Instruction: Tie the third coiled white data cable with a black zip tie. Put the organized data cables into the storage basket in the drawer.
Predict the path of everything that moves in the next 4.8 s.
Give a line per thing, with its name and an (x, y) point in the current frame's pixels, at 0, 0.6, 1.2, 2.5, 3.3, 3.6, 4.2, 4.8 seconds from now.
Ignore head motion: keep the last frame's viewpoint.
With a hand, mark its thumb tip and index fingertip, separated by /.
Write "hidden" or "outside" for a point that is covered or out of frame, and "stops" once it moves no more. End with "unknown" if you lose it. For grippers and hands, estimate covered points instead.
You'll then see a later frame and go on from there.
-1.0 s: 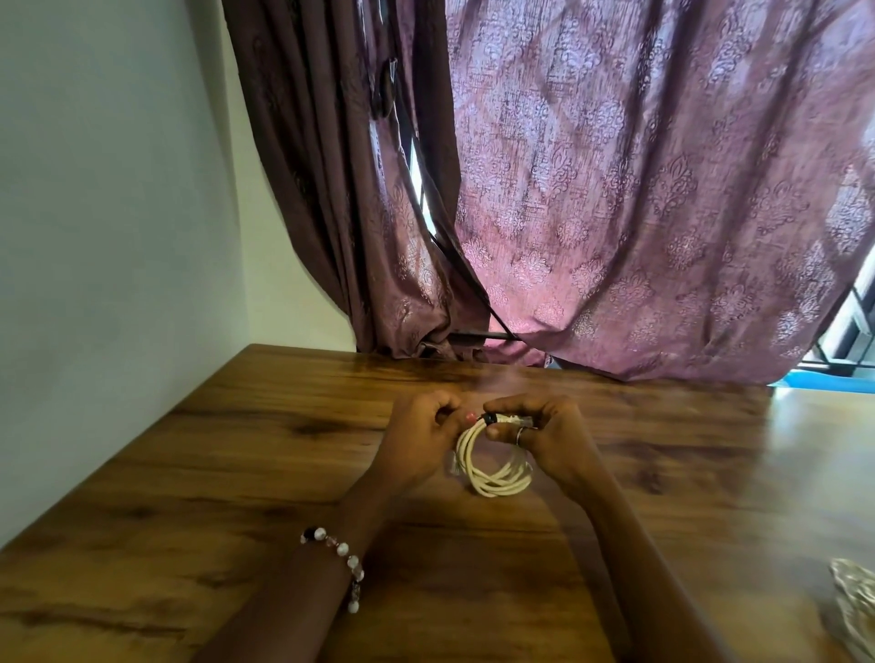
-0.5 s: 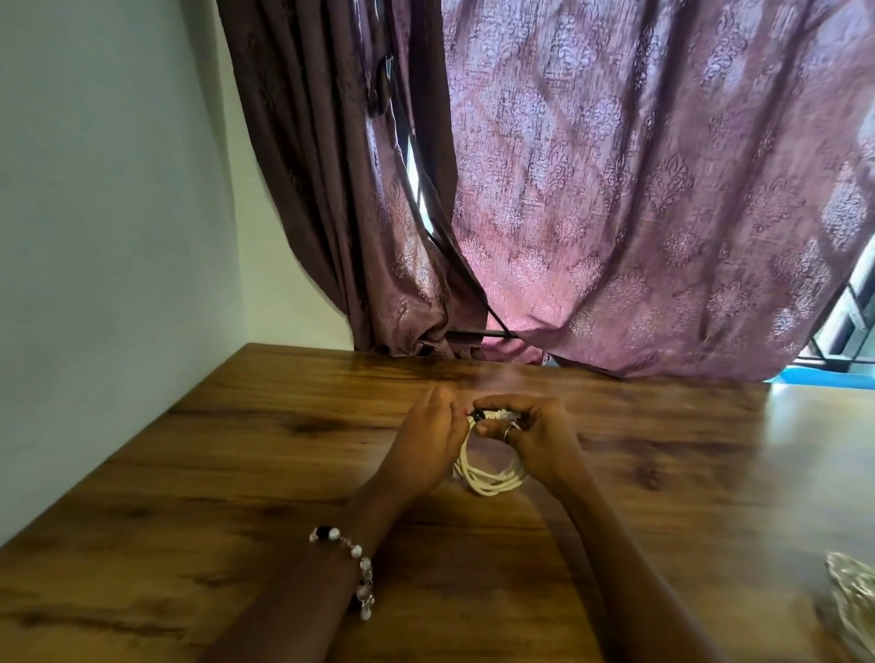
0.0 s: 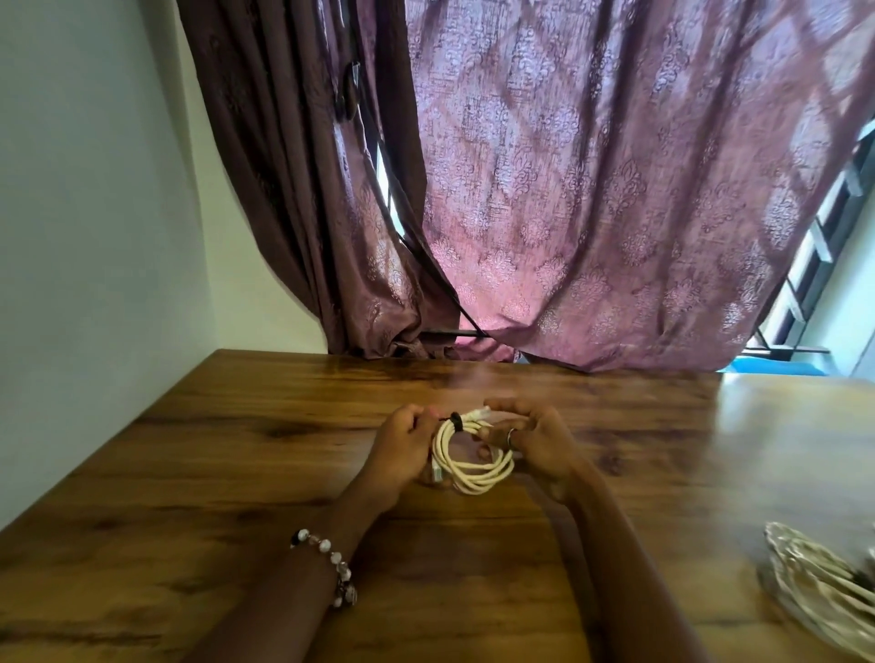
coiled cream data cable with black tie: (472, 454) (668, 564) (710, 580) outside outside stops
coiled white data cable with black tie: (823, 588) (823, 588) (801, 617) outside hidden hidden hidden hidden
left hand: (435, 406)/(442, 422) (624, 514)/(611, 525) (656, 517)/(649, 530) outside outside/(854, 533) outside outside outside
right hand: (480, 436)/(482, 409) (795, 485)/(792, 496) (848, 593)/(874, 629) outside outside outside outside unknown

